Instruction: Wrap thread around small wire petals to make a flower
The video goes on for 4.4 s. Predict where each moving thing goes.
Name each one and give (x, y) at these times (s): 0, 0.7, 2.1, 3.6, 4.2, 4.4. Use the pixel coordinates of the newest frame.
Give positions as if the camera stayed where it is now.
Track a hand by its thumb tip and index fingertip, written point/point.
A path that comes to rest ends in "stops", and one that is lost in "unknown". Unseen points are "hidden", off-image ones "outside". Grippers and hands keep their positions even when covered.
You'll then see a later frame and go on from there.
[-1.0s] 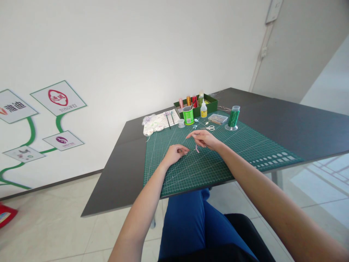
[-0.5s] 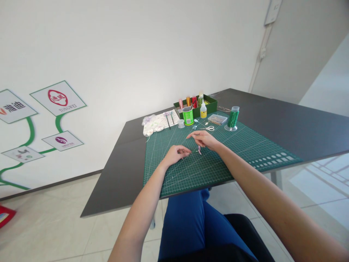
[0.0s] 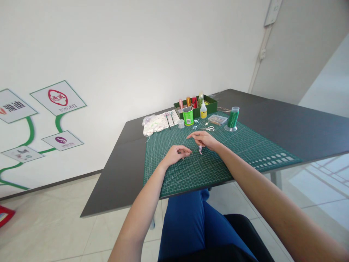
purple and white petals on a wire stem: (200, 150) (199, 148) (197, 147) (197, 146) (196, 145) (195, 142)
left hand: (191, 155)/(192, 154) (191, 153)/(191, 152) (189, 153)/(190, 152) (190, 152)/(189, 151) (189, 151)/(189, 150) (188, 149)/(188, 148)

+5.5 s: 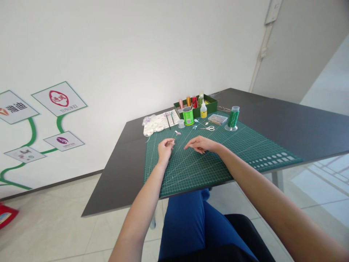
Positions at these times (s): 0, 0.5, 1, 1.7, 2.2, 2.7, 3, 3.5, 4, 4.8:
purple and white petals on a wire stem: (177, 134) (181, 137) (184, 140) (189, 142) (192, 144) (195, 148) (196, 148) (196, 150) stops
left hand: (174, 142)/(174, 140) (175, 144)/(177, 142) (177, 145)/(179, 144) (180, 147)/(183, 146) (182, 148)/(185, 147) (185, 150)/(188, 150) (186, 151)/(189, 151) stops
right hand: (189, 147)/(184, 150) (189, 147)/(183, 150) (189, 145)/(183, 149) (191, 140)/(185, 144) (192, 139)/(185, 142) (192, 139)/(185, 141) (192, 138)/(186, 141) (192, 137)/(185, 139) stops

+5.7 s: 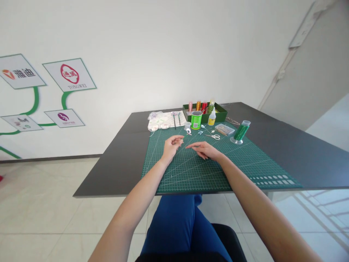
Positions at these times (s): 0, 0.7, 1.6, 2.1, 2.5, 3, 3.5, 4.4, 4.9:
purple and white petals on a wire stem: (189, 132) (185, 137) (184, 140) (185, 140) (186, 139) (183, 138) (187, 135) (185, 133) (183, 133)
left hand: (183, 141)/(184, 138) (178, 142)/(182, 142) (179, 144)/(181, 148) unknown
right hand: (192, 149)/(186, 149) (183, 150)/(180, 150) (178, 151)/(169, 145) (180, 151)/(170, 143) (180, 151)/(172, 143) (193, 144)/(188, 147) (191, 142)/(191, 130) (184, 146)/(180, 145) (185, 146)/(181, 144)

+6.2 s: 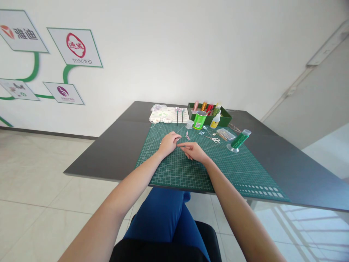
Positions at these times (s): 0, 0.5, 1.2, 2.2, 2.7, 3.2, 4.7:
purple and white petals on a wire stem: (187, 136) (189, 141) (192, 147) (195, 149) (196, 149) (197, 146) (194, 136)
left hand: (177, 139)/(182, 138) (180, 142)/(185, 142) (183, 144)/(187, 146) (185, 146)/(188, 148) (186, 147)/(190, 149) (187, 145)/(189, 145) (185, 140)/(187, 139)
right hand: (181, 149)/(176, 147) (188, 140)/(183, 139) (194, 135)/(191, 134) (195, 135)/(193, 135) (196, 135)/(193, 135) (194, 137)/(191, 136) (187, 143)/(184, 143)

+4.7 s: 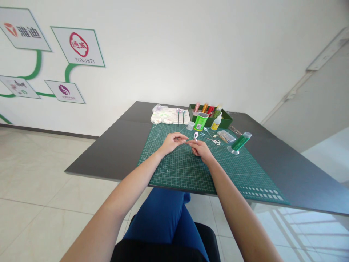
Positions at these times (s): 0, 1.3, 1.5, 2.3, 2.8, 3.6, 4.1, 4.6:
purple and white petals on a wire stem: (195, 137) (195, 136) (195, 137) (195, 136) (190, 131) (188, 129) (190, 130) (187, 126)
left hand: (186, 141)/(188, 140) (186, 141)/(187, 140) (186, 142)/(188, 140) (186, 141)/(188, 140) (182, 138)/(184, 136) (181, 136)/(183, 134) (181, 137)/(183, 135) (180, 135)/(181, 132)

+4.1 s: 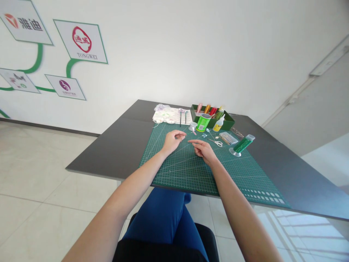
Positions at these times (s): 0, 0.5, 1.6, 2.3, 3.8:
purple and white petals on a wire stem: (193, 130) (190, 127) (188, 122) (194, 131) (191, 132)
left hand: (184, 137)/(186, 136) (183, 135)/(184, 133) (180, 133)/(180, 129) (187, 138)/(187, 136) (182, 138)/(185, 136)
right hand: (192, 144)/(188, 142) (195, 142)/(191, 139) (207, 141)/(205, 137) (193, 141)/(193, 132) (187, 144)/(182, 142)

